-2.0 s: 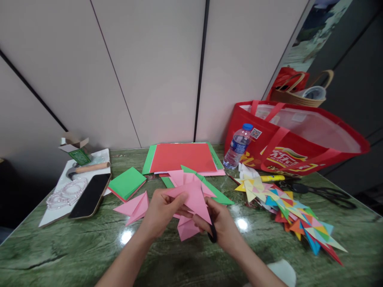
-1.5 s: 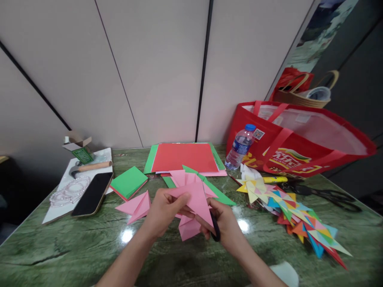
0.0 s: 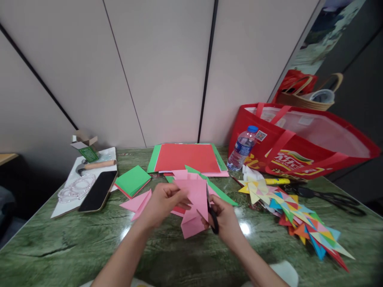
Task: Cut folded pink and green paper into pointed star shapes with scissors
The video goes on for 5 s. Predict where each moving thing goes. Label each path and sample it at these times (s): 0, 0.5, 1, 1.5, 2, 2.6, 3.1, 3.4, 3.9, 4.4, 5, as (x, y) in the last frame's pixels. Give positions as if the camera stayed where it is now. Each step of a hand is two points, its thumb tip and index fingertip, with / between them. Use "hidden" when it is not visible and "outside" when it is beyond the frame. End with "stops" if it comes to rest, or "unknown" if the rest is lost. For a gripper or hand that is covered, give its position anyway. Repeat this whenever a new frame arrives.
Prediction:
black-handled scissors: (211, 213) (211, 207) (207, 204) (204, 203) (204, 202) (216, 203) (219, 203) (216, 203) (207, 211) (198, 223) (199, 224)
small folded pink paper: (193, 195) (195, 225) (202, 248) (168, 223) (134, 204) stops
folded pink paper: (192, 226) (192, 226) (192, 226) (192, 226) (192, 223) (195, 198) (199, 200) (192, 184) (183, 175) (182, 176) (183, 179)
left hand: (190, 190)/(192, 198) (185, 212)/(188, 186) (191, 254)/(201, 234) (159, 223)/(162, 224) (185, 207)/(181, 206) (192, 192)/(184, 196) (194, 196)/(199, 191) (187, 187)/(187, 176) (184, 186)/(179, 170) (184, 188)/(177, 171) (187, 191)/(183, 174)

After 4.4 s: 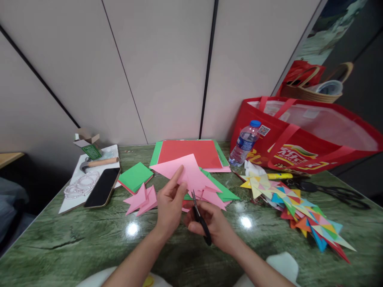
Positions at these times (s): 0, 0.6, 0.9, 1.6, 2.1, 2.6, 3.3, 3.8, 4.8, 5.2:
folded pink paper: (184, 171) (184, 174) (184, 174) (184, 173) (184, 174) (188, 175) stops
left hand: (186, 183)/(178, 167) (189, 186)/(184, 170) (190, 187)/(185, 170) (189, 187)/(183, 169) (189, 187)/(184, 172) (194, 190)/(188, 174) (193, 189)/(187, 172) (188, 187)/(186, 173) (190, 188)/(189, 173) (191, 189)/(191, 175)
right hand: (188, 229)/(185, 209) (188, 228)/(185, 212) (188, 227)/(187, 214) (186, 226)/(186, 214) (185, 223)/(187, 216) (185, 226)/(193, 212) (185, 222)/(192, 214) (186, 226)/(190, 211) (187, 218)/(192, 212) (186, 223)/(192, 209)

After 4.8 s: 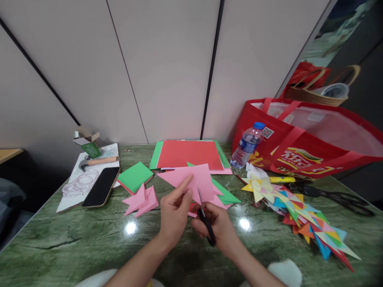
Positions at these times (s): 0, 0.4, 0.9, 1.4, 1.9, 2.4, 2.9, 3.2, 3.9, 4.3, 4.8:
black-handled scissors: (204, 217) (204, 217) (207, 220) (207, 220) (207, 217) (204, 229) (205, 224) (204, 221) (204, 218) (208, 218) (209, 222)
folded pink paper: (192, 180) (192, 181) (192, 184) (192, 184) (189, 184) (178, 178) (185, 185) (187, 187) (187, 189) (191, 193) (191, 193)
left hand: (191, 191)/(190, 175) (192, 192)/(192, 177) (195, 195)/(195, 179) (195, 194)/(194, 179) (191, 190)/(190, 177) (175, 178)/(170, 164) (184, 186)/(182, 172) (188, 187)/(187, 174) (190, 189)/(187, 175) (194, 195)/(190, 180) (194, 196)/(189, 179)
right hand: (188, 222)/(193, 216) (187, 227)/(193, 213) (188, 225)/(196, 215) (189, 222)/(195, 214) (189, 219)/(197, 217) (201, 253)/(198, 230) (196, 244)/(187, 198) (193, 238)/(189, 199) (189, 225)/(193, 201) (190, 224)/(194, 208) (190, 226)/(195, 214)

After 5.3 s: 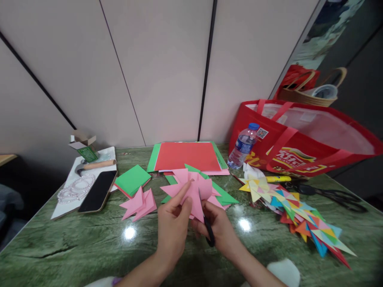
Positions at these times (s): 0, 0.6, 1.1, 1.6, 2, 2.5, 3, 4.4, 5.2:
black-handled scissors: (207, 225) (208, 225) (209, 226) (209, 223) (224, 197) (214, 199) (207, 200) (231, 183) (222, 194)
folded pink paper: (189, 195) (191, 197) (191, 197) (191, 197) (193, 199) (142, 198) (134, 204) stops
large creased pink paper triangle: (193, 177) (193, 177) (193, 177) (193, 177) (193, 177) (193, 177) (193, 177) (204, 169) (193, 182)
left hand: (193, 198)/(188, 181) (195, 200)/(192, 185) (196, 201)/(193, 186) (197, 201)/(192, 184) (192, 196)/(196, 184) (152, 189)/(159, 183) (182, 183)/(181, 179) (203, 221)/(203, 223) (183, 181)/(185, 180)
right hand: (187, 227)/(196, 219) (187, 226)/(194, 215) (187, 228)/(197, 217) (187, 223)/(194, 215) (212, 191)/(217, 196) (213, 204)/(210, 192) (216, 207)/(207, 201) (218, 185)/(228, 181) (212, 188)/(218, 187)

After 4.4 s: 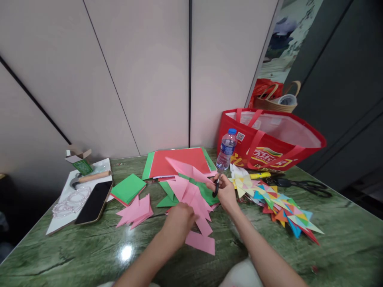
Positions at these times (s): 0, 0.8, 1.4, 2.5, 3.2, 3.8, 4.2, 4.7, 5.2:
black-handled scissors: (217, 182) (210, 192) (212, 195) (188, 216) (190, 214) stops
large creased pink paper triangle: (191, 171) (182, 182) (186, 178) (178, 174) (180, 177) stops
left hand: (196, 218)/(196, 221) (175, 182)/(177, 183) (177, 187)/(177, 177) (174, 186)/(167, 174) (179, 190)/(173, 176) stops
right hand: (206, 185)/(215, 181) (201, 188)/(207, 187) (205, 187)/(213, 188) (177, 228)/(179, 214) (180, 224)/(178, 211) stops

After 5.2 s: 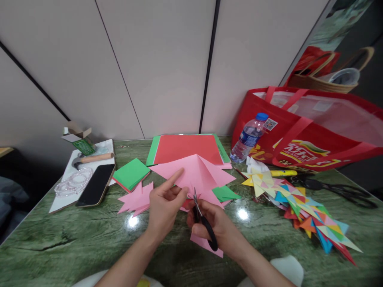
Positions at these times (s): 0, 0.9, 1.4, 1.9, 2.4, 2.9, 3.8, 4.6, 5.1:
large creased pink paper triangle: (193, 171) (194, 172) (194, 171) (192, 172) (192, 172) (192, 171) (190, 172) (197, 178) (197, 178)
right hand: (189, 235)/(185, 211) (189, 236)/(186, 212) (186, 236)/(188, 213) (186, 236)/(189, 216) (185, 234)/(189, 216) (185, 232)/(189, 218) (185, 228)/(189, 221) (187, 233)/(198, 220) (185, 229)/(190, 215)

